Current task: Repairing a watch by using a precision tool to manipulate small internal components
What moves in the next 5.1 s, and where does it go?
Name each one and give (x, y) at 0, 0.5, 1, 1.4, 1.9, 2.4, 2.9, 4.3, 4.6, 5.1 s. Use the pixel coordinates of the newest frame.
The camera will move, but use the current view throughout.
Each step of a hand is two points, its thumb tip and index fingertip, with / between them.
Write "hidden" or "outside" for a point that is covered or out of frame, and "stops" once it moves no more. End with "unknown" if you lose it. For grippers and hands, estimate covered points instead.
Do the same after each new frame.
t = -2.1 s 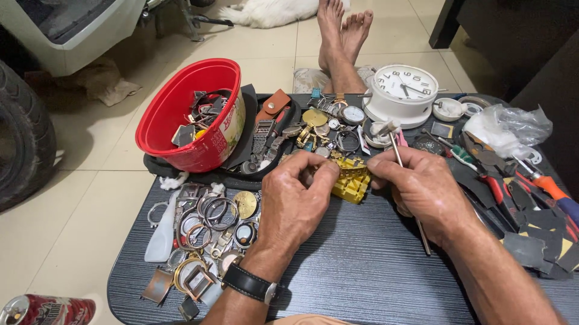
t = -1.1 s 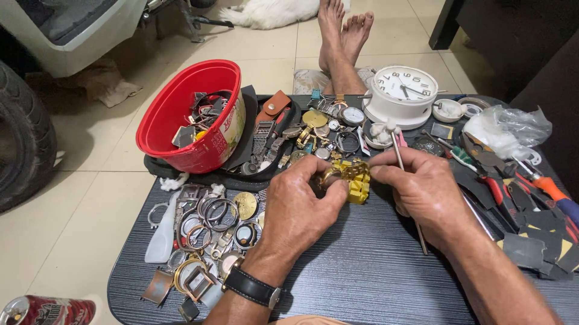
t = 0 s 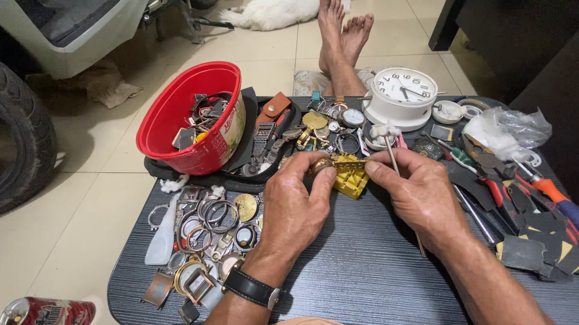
gold metal-band wristwatch: (337, 164) (336, 166) (336, 164) (336, 164) (335, 163) (318, 162) (315, 167) (347, 178) (346, 179) (345, 185)
yellow watch band holder block: (350, 178) (350, 178) (349, 178) (349, 178) (349, 178) (349, 177) (354, 179) (357, 198) stops
left hand: (330, 173)/(330, 160) (327, 178)/(330, 164) (321, 175)/(327, 159) (320, 173)/(325, 161) (324, 168)/(327, 160) (319, 167)/(319, 159) (321, 164)/(321, 160) (340, 180)/(343, 168) (334, 180)/(339, 167) (334, 184)/(337, 165)
right hand: (370, 168)/(371, 163) (368, 171)/(369, 164) (366, 172)/(369, 164) (369, 170)/(370, 164) (373, 168)/(374, 163) (344, 203)/(377, 168) (372, 203)/(367, 163) (376, 192)/(378, 180) (375, 195)/(377, 182) (377, 199)/(372, 185)

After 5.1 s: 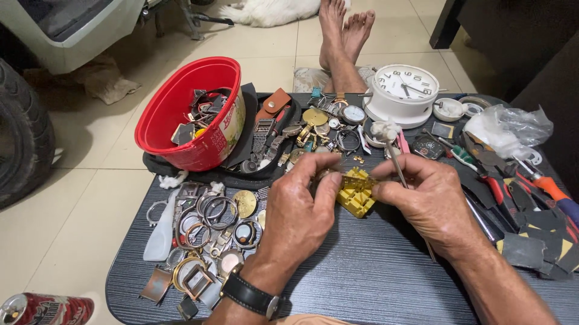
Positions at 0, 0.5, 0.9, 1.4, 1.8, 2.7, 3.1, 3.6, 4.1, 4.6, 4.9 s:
small metal hammer: (399, 172) (396, 172) (393, 174) (395, 172) (395, 175) (391, 174) (387, 179) (393, 166) (394, 183) (405, 180) (409, 169)
gold metal-band wristwatch: (346, 181) (344, 180) (345, 184) (352, 185) (352, 186) (340, 189) (341, 187) (339, 172) (339, 170) stops
yellow watch band holder block: (356, 194) (356, 194) (356, 194) (356, 194) (362, 194) (361, 193) (363, 189) (357, 173) (366, 164) stops
small metal pin punch: hidden hidden hidden hidden hidden hidden hidden hidden hidden (349, 165) (305, 140)
left hand: (335, 180)/(338, 160) (335, 188)/(337, 168) (327, 194)/(337, 173) (332, 192)/(343, 182) (337, 191)/(345, 182) (313, 170)/(319, 156) (308, 173)/(314, 153) (301, 163)/(304, 142) (359, 161)/(366, 136) (364, 173)/(362, 187) (320, 145)/(320, 143)
right hand: (378, 195)/(373, 181) (379, 195)/(373, 186) (378, 196)/(373, 188) (386, 196)/(374, 185) (385, 194)/(376, 190) (373, 188)/(372, 184) (354, 221)/(368, 178) (355, 184)/(377, 160) (367, 196)/(361, 185) (375, 184)/(365, 179) (368, 163)/(393, 141)

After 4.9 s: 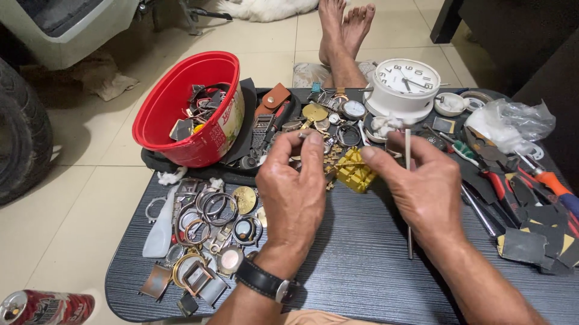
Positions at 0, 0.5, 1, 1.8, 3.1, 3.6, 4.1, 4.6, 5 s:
small metal hammer: (408, 164) (390, 162) (389, 160) (397, 134) (375, 147) (375, 147) (376, 147) (375, 135) (375, 127)
gold metal-band wristwatch: (339, 162) (344, 160) (344, 159) (356, 163) (354, 162) (353, 161) (351, 161) hidden hidden
yellow watch band holder block: (356, 170) (354, 171) (354, 170) (360, 169) (360, 170) (358, 170) (356, 169) (368, 167) (368, 167)
small metal pin punch: (303, 135) (320, 148) (322, 147) (343, 149) (344, 147) (334, 147) (329, 148) (351, 147) (356, 148)
left hand: (318, 140)/(318, 138) (331, 154)/(332, 153) (332, 155)/(333, 154) (344, 159)/(345, 151) (342, 154)/(346, 145) (338, 155)/(344, 150) (333, 154)/(342, 150) (350, 156)/(352, 149) (356, 161)/(354, 155)
right hand: (366, 158)/(392, 137) (355, 168)/(374, 159) (355, 167)/(373, 161) (380, 154)/(377, 151) (369, 163)/(378, 164) (369, 164)/(377, 163) (369, 163)/(378, 162) (388, 151)/(386, 142) (398, 151)/(393, 135)

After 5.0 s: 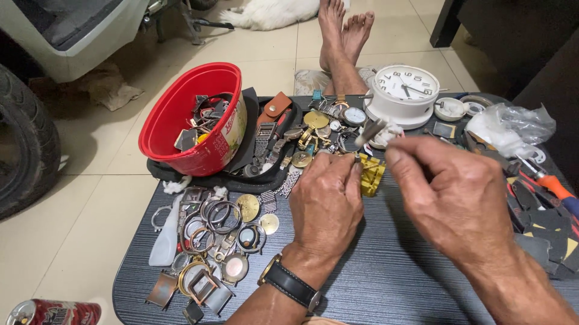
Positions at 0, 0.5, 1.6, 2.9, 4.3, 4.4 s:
small metal hammer: (375, 135) (391, 136) (378, 150) stops
small metal pin punch: (356, 156) (356, 156) (346, 155) stops
left hand: (357, 169)/(355, 163) (358, 165)/(356, 159) (347, 162)/(350, 159) stops
right hand: (398, 159)/(393, 143) (392, 152)/(395, 156) (377, 166)/(382, 164) (377, 167)/(382, 164) stops

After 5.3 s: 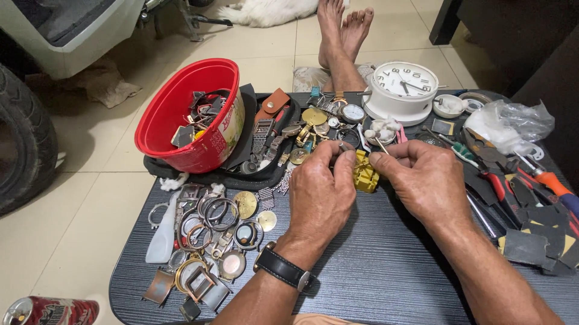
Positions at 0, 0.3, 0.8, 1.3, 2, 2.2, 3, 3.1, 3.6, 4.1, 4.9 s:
small metal hammer: (381, 145) (381, 145) (381, 145) (379, 146) (387, 124) (392, 124) (402, 138) (394, 146) (382, 146) stops
small metal pin punch: (344, 148) (342, 148) (341, 148) (348, 149) (365, 151) (366, 151) (362, 151) (359, 148) (349, 149) (334, 145) (339, 149)
left hand: (343, 155)/(349, 154) (344, 155)/(349, 155) (343, 155)/(349, 155) (347, 152)/(352, 152) (362, 161)/(362, 154) (362, 162)/(362, 153) (359, 161)/(361, 155) (358, 158)/(359, 157) (348, 155)/(351, 156) (339, 155)/(341, 155) (345, 157)/(346, 140)
right hand: (376, 164)/(384, 160) (376, 164)/(384, 160) (375, 164)/(384, 160) (377, 164)/(385, 161) (412, 147)/(404, 136) (412, 145)/(409, 136) (394, 155)/(395, 151) (379, 161)/(385, 156) (371, 164)/(380, 161) (365, 166)/(379, 163) (373, 163)/(378, 162)

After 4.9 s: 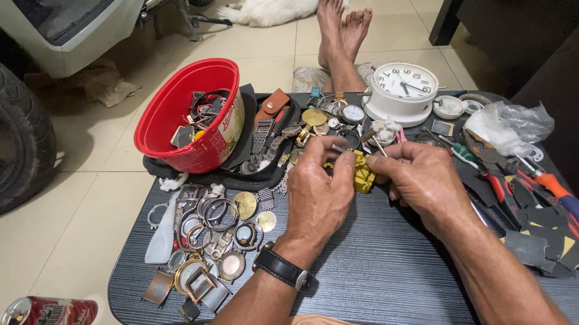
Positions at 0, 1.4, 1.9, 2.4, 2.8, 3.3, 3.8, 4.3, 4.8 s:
gold metal-band wristwatch: (358, 165) (344, 166) (340, 164) (342, 162) (351, 160) (352, 162) (354, 162) (352, 162) (361, 162)
small metal pin punch: (338, 149) (326, 174) hidden hidden hidden hidden (334, 135) (335, 151) (336, 166)
left hand: (344, 157)/(346, 140) (332, 180)/(334, 165) (319, 178)/(326, 161) (325, 171)/(327, 157) (355, 175)/(342, 154) (326, 156)/(337, 134) (335, 143)/(341, 136) (330, 152)/(341, 136) (345, 162)/(348, 158)

